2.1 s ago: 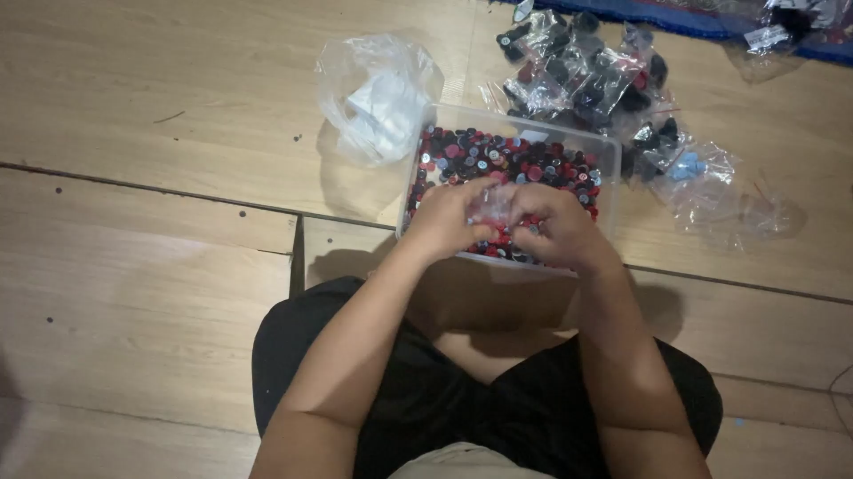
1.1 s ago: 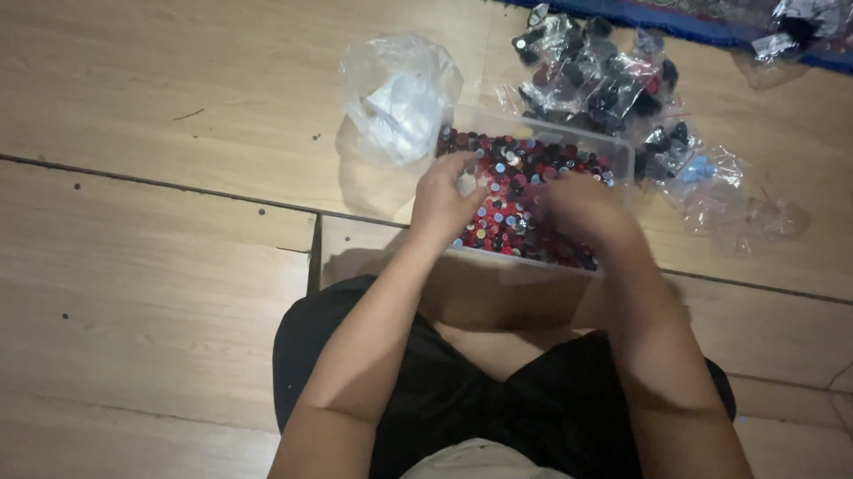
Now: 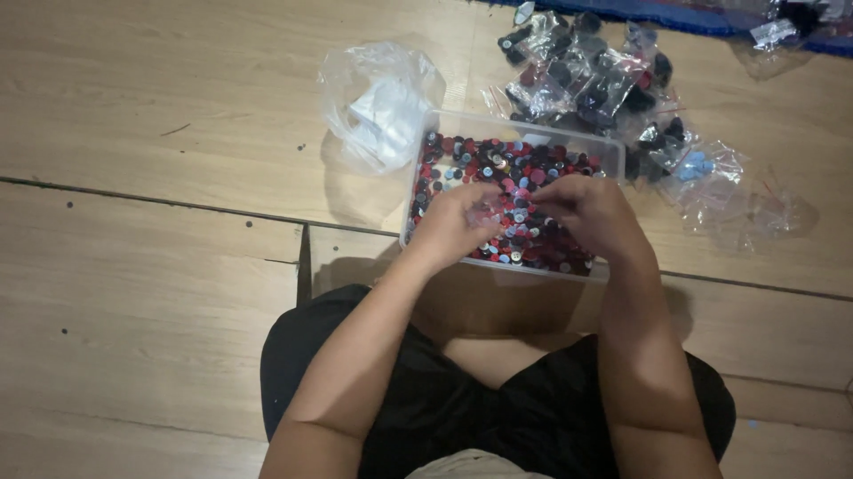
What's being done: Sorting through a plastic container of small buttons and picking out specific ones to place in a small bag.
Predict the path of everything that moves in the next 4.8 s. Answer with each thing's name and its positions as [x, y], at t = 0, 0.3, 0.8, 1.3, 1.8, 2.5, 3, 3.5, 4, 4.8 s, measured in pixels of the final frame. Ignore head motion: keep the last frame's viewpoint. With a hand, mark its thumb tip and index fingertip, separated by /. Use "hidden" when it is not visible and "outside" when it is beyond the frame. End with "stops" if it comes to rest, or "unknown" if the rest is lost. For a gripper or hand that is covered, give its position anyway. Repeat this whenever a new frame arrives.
small clear plastic bag: [482, 212] [482, 210] [479, 211] [488, 217] [487, 216] [485, 218] [485, 216] [468, 199] [477, 202] [477, 204]
left hand: [500, 226]/[499, 189] [498, 227]/[497, 187] [491, 224]/[488, 196] [506, 234]/[501, 204] [500, 233]/[495, 202] [507, 237]/[498, 201] [505, 237]/[499, 201] [481, 210]/[473, 184] [490, 215]/[484, 185] [495, 220]/[488, 184]
right hand: [540, 206]/[535, 192] [542, 198]/[536, 183] [534, 224]/[536, 217] [530, 203]/[528, 192] [535, 208]/[525, 200] [510, 209]/[510, 202] [505, 209]/[502, 199] [509, 209]/[507, 207] [504, 188]/[501, 178] [534, 190]/[525, 184]

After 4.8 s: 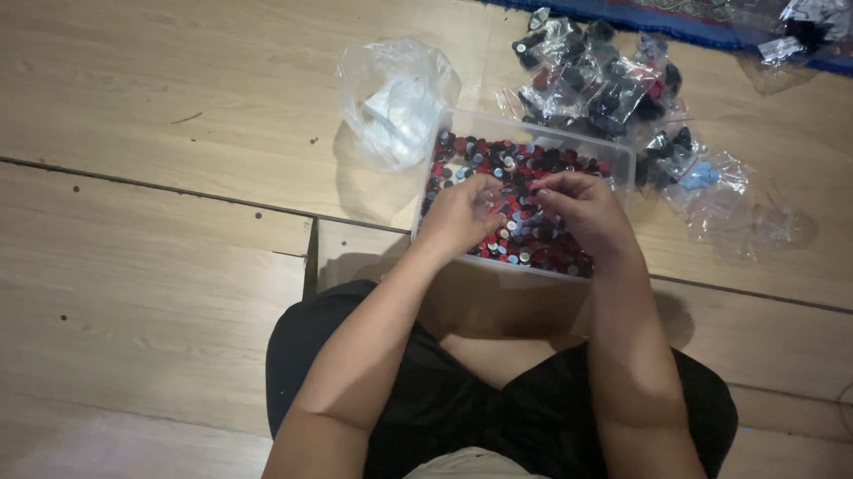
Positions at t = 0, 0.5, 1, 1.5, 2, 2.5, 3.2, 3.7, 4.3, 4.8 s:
small clear plastic bag: [488, 204] [493, 212] [492, 211] [490, 204] [486, 200] [489, 202] [493, 208] [503, 217] stops
pink button: [542, 193] [523, 197] hidden hidden hidden hidden hidden hidden hidden hidden
left hand: [505, 220]/[499, 185] [509, 229]/[505, 192] [509, 229]/[503, 193] [506, 222]/[497, 189] [505, 217]/[494, 188] [504, 222]/[498, 189] [505, 229]/[503, 194] [516, 240]/[512, 201] [509, 228]/[501, 201] [518, 238]/[514, 207]
right hand: [544, 192]/[535, 186] [520, 205]/[522, 198] [525, 198]/[517, 183] [533, 190]/[529, 189] [502, 192]/[508, 182] [532, 186]/[533, 190] [547, 193]/[546, 190] [523, 208]/[520, 197] [526, 211]/[520, 199] [519, 218]/[526, 210]

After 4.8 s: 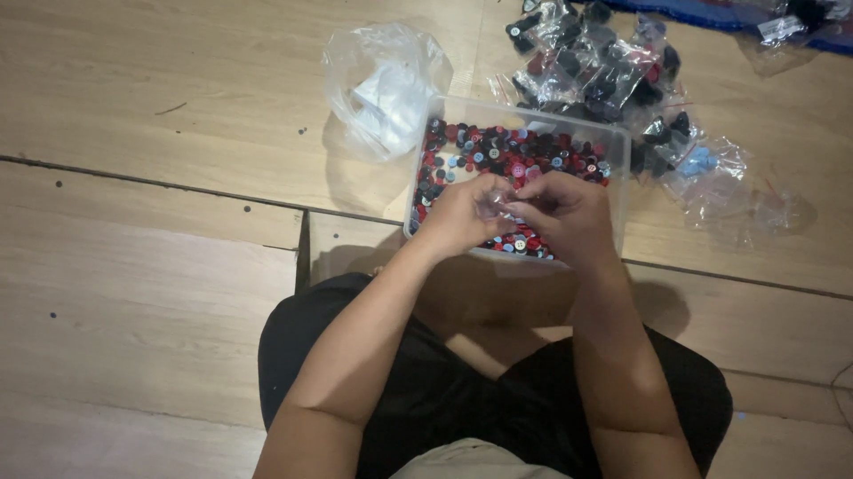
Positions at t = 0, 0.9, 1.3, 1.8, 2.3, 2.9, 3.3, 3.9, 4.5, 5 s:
left hand: [513, 228]/[509, 196] [506, 219]/[500, 193] [507, 222]/[503, 193] [507, 229]/[505, 196] [507, 228]/[504, 195] [508, 228]/[505, 196] [505, 225]/[503, 193] [499, 211]/[489, 186] [504, 223]/[501, 193] [500, 216]/[491, 187]
right hand: [515, 208]/[522, 200] [543, 213]/[537, 202] [552, 199]/[550, 197] [548, 195]/[546, 187] [547, 193]/[549, 195] [528, 193]/[532, 188] [527, 209]/[520, 201] [510, 199]/[504, 190] [528, 191]/[526, 191] [506, 227]/[506, 218]

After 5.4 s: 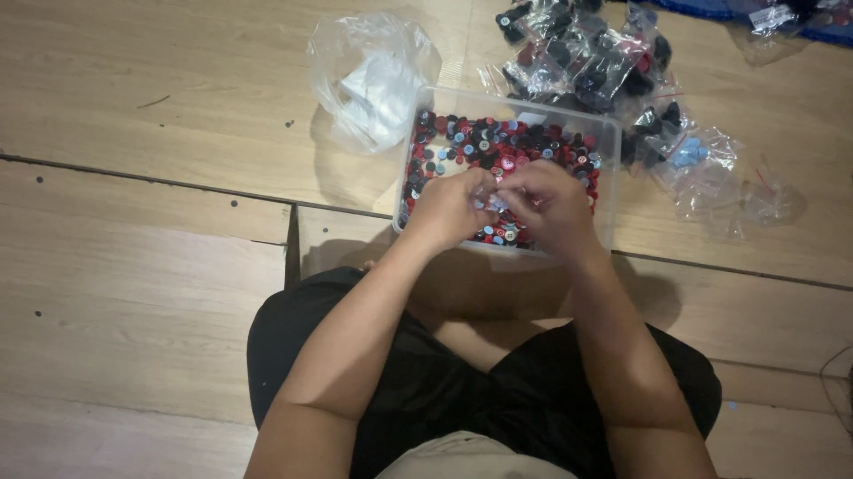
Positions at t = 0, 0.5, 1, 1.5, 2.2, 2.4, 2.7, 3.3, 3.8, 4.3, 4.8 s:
right hand: [505, 194]/[505, 185] [513, 216]/[510, 212] [507, 195]/[506, 185] [511, 205]/[509, 193] [540, 181]/[536, 164] [519, 193]/[516, 179] [531, 209]/[535, 199] [517, 197]/[519, 187] [527, 208]/[525, 209] [520, 201]/[524, 200] [512, 212]/[508, 207]

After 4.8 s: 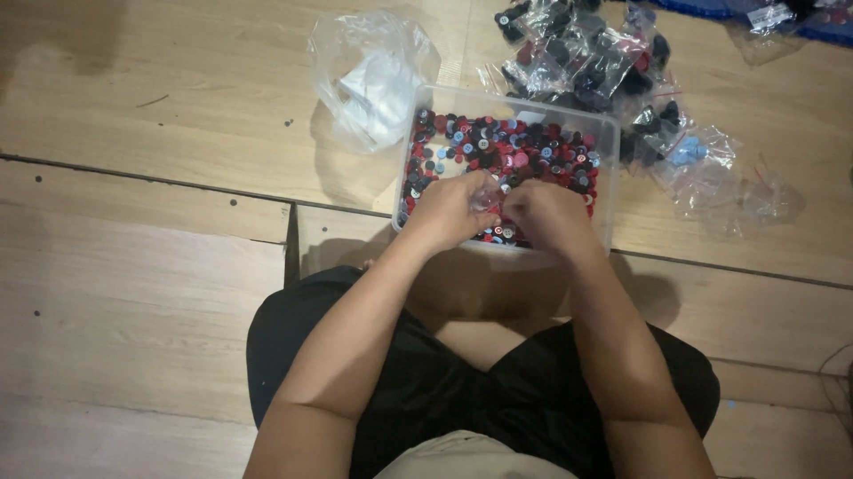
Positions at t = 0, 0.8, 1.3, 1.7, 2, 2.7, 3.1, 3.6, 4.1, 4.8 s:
small clear plastic bag: [484, 197] [486, 200] [490, 198] [480, 187] [461, 170] [467, 175] [474, 182] [475, 185] [464, 173] [473, 179]
left hand: [497, 222]/[492, 189] [497, 223]/[494, 191] [496, 222]/[489, 193] [496, 201]/[488, 176] [481, 175]/[467, 158] [484, 187]/[473, 165] [488, 197]/[481, 170] [490, 199]/[482, 171] [478, 179]/[471, 155] [485, 194]/[481, 166]
right hand: [510, 212]/[506, 206] [521, 205]/[522, 197] [504, 193]/[503, 187] [500, 172]/[499, 141] [536, 208]/[523, 208] [506, 197]/[508, 192] [518, 192]/[521, 182] [520, 182]/[527, 182] [500, 194]/[500, 184] [537, 175]/[533, 167]

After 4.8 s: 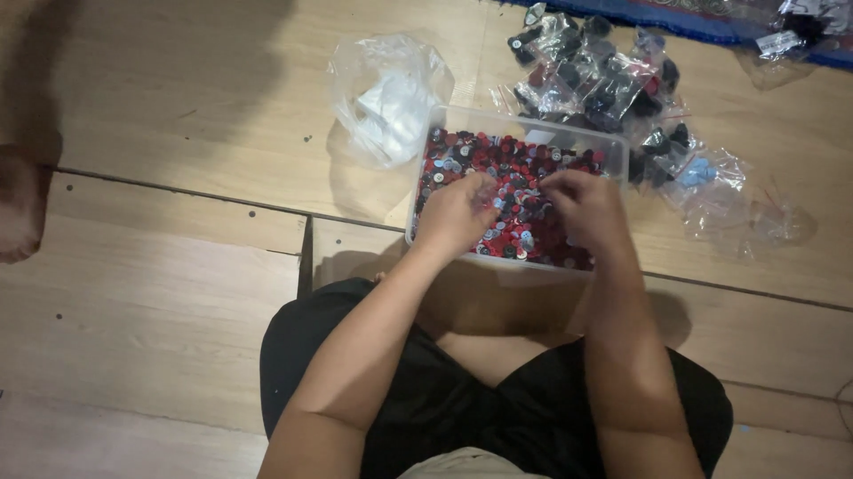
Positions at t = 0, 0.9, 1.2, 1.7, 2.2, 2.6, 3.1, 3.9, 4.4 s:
small clear plastic bag: [484, 196] [488, 194] [480, 182] [490, 215] [485, 196] [493, 205] [490, 201] [491, 204] [490, 196]
left hand: [496, 210]/[492, 183] [506, 213]/[504, 187] [496, 198]/[494, 168] [509, 232]/[517, 197] [502, 210]/[500, 184] [508, 224]/[507, 192] [505, 218]/[504, 188] [505, 221]/[505, 188] [502, 212]/[501, 185]
right hand: [548, 193]/[544, 185] [554, 189]/[549, 181] [552, 188]/[549, 178] [502, 210]/[496, 201] [525, 221]/[526, 213] [531, 201]/[531, 193] [534, 204]/[531, 193] [534, 197]/[535, 193] [522, 194]/[512, 180]

